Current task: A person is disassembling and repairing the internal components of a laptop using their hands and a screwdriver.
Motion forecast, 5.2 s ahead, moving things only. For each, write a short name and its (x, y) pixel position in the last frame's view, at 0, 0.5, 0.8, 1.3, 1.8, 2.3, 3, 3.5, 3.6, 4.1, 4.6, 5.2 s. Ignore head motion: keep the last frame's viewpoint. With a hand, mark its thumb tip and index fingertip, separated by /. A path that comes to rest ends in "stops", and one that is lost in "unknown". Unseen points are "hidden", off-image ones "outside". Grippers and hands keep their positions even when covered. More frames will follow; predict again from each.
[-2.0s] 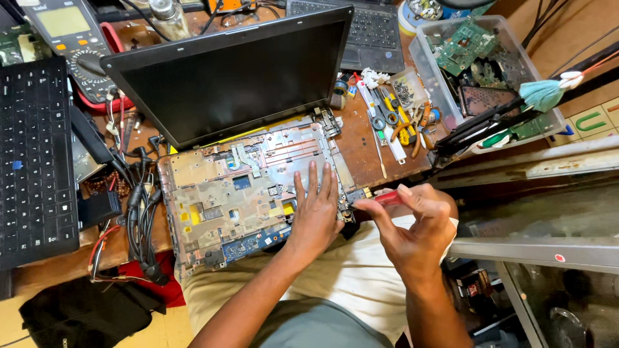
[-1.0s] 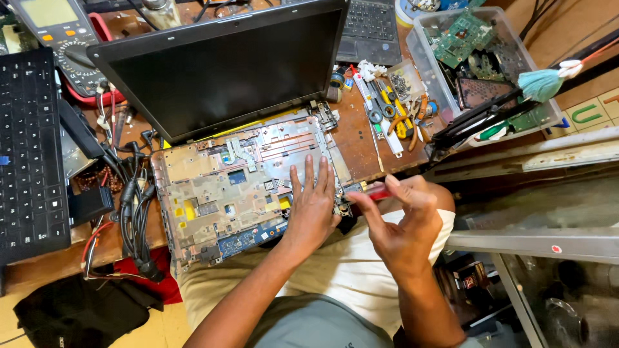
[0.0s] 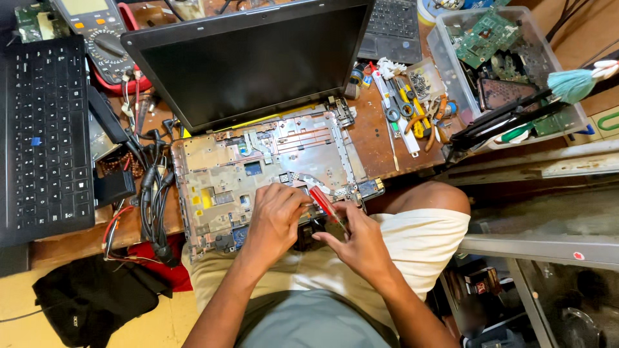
red-handled screwdriver: (332, 214) (356, 179) (363, 175) (351, 197) (356, 190) (349, 184) (351, 192) (352, 191) (350, 190) (350, 182) (355, 180) (352, 187)
small black laptop component: (320, 220) (340, 194) (339, 194) (336, 201) (338, 194) (337, 190) (340, 197) (339, 195) (337, 194) (337, 187) (336, 185) (339, 191)
left hand: (305, 206)/(311, 204) (312, 200)/(316, 194) (313, 197)/(318, 191) (328, 189)/(333, 182) (318, 181)/(325, 170) (305, 184)/(315, 170) (301, 191)/(311, 189) (300, 189)/(311, 180) (300, 189)/(314, 178) (320, 189)/(324, 178) (324, 186)/(325, 180) (324, 182)/(327, 179)
right hand: (320, 236)/(331, 211) (344, 196)/(350, 178) (351, 187)/(358, 172) (331, 220)/(351, 191) (338, 209)/(347, 182) (338, 203)/(343, 174) (343, 211)/(349, 185) (342, 207)/(346, 185) (342, 206)/(344, 182) (347, 195)/(345, 173) (350, 193)/(350, 175) (341, 209)/(348, 180)

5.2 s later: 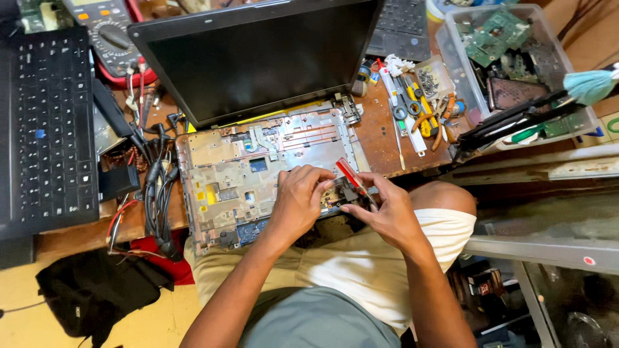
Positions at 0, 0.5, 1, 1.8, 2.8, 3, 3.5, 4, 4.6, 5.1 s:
red-handled screwdriver: (359, 188) (360, 187) (359, 185) (354, 177) (361, 178) (359, 179) (364, 178) (362, 174) (357, 168) (357, 165)
small black laptop component: (345, 190) (346, 189) (340, 186) (340, 184) (340, 186) (342, 183) (340, 191) (340, 188) (336, 181) (341, 183)
left hand: (331, 181)/(334, 178) (333, 183)/(334, 180) (324, 192)/(333, 184) (323, 197)/(327, 181) (326, 186)/(332, 178) (328, 181)/(336, 175) (339, 177)/(346, 176) (328, 182)/(328, 174) (318, 182)/(324, 165) (326, 185)/(329, 174)
right hand: (347, 209)/(354, 180) (350, 199)/(358, 184) (351, 197)/(355, 180) (353, 189)/(350, 174) (356, 189)/(355, 175) (353, 189)/(352, 177) (349, 187)/(351, 175) (349, 183)/(351, 176) (345, 177)/(347, 173) (346, 176)/(345, 167)

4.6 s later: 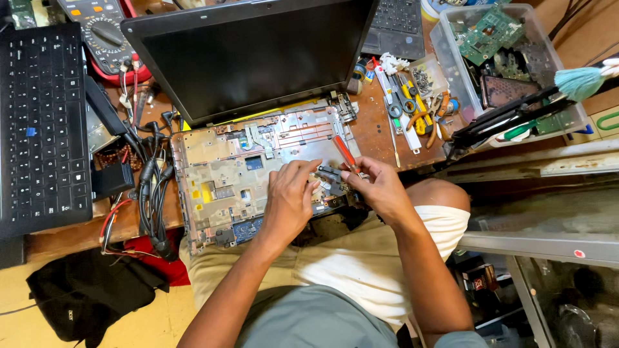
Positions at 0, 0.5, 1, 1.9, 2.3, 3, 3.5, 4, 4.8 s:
red-handled screwdriver: (353, 165) (353, 162) (348, 161) (359, 176) (352, 163) (361, 183) (356, 184) (356, 170) (357, 189)
small black laptop component: (332, 179) (337, 181) (334, 178) (337, 181) (332, 176) (341, 193) (340, 192) (344, 180) (341, 192)
left hand: (314, 180)/(320, 163) (323, 182)/(325, 172) (317, 187)/(328, 180) (323, 192)/(327, 183) (320, 189)/(320, 169) (321, 194)/(331, 191) (317, 193)/(326, 183) (319, 195)/(329, 183) (322, 187)/(327, 184)
right hand: (341, 175)/(343, 170) (342, 174)/(340, 165) (339, 171)/(340, 162) (356, 186)/(356, 175) (348, 175)/(344, 164) (355, 197)/(352, 182) (350, 197)/(347, 178) (351, 181)/(344, 164) (352, 195)/(349, 187)

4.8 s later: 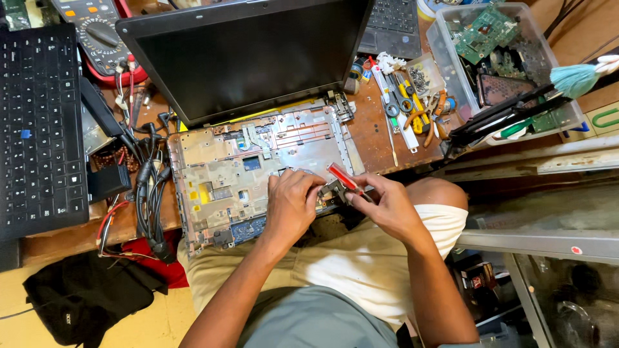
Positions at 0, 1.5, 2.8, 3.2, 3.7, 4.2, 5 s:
red-handled screwdriver: (355, 189) (354, 199) (372, 197) (368, 195) stops
left hand: (320, 187)/(324, 184) (312, 204)/(320, 203) (325, 193)/(322, 191) stops
right hand: (350, 195)/(347, 186) (342, 205)/(351, 193) (347, 207)/(360, 191) (348, 205)/(355, 195) stops

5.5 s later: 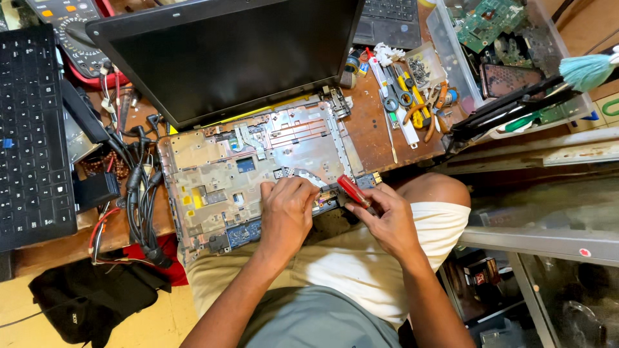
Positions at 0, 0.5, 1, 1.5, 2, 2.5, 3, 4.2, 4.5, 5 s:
red-handled screwdriver: (362, 200) (375, 188) (368, 186) (368, 184) (362, 183) (363, 179) (485, 143) (453, 155) (442, 161) (437, 163)
left hand: (316, 193)/(318, 195) (315, 191)/(316, 194) (313, 192)/(315, 195) (315, 202)/(319, 192) (321, 216)/(319, 190) (338, 199)/(328, 185) (355, 194)/(350, 169) (346, 164)/(342, 145) (341, 167)/(343, 162) (338, 171)/(336, 170)
right hand: (349, 206)/(354, 196) (353, 193)/(358, 193) (351, 195)/(355, 193) (351, 190)/(356, 193) (348, 190)/(360, 197) (349, 189)/(360, 189) (487, 149)/(469, 129) (440, 145)/(444, 148) (434, 152)/(438, 154) (430, 157)/(433, 156)

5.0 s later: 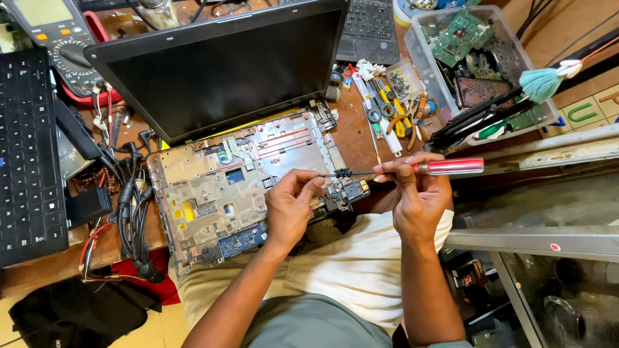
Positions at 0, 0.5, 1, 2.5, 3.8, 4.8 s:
red-handled screwdriver: (414, 169) (403, 164) (410, 164) (375, 177) (364, 178) (369, 174)
left hand: (323, 180)/(322, 179) (323, 185)/(319, 182) (326, 194)/(322, 189) (339, 210)/(333, 187) (349, 187)/(353, 196) (342, 214)/(334, 158)
right hand: (407, 163)/(411, 163) (392, 163)/(399, 157) (396, 162)/(465, 130) (367, 183)/(401, 149) (351, 183)/(356, 185) (351, 181)/(387, 150)

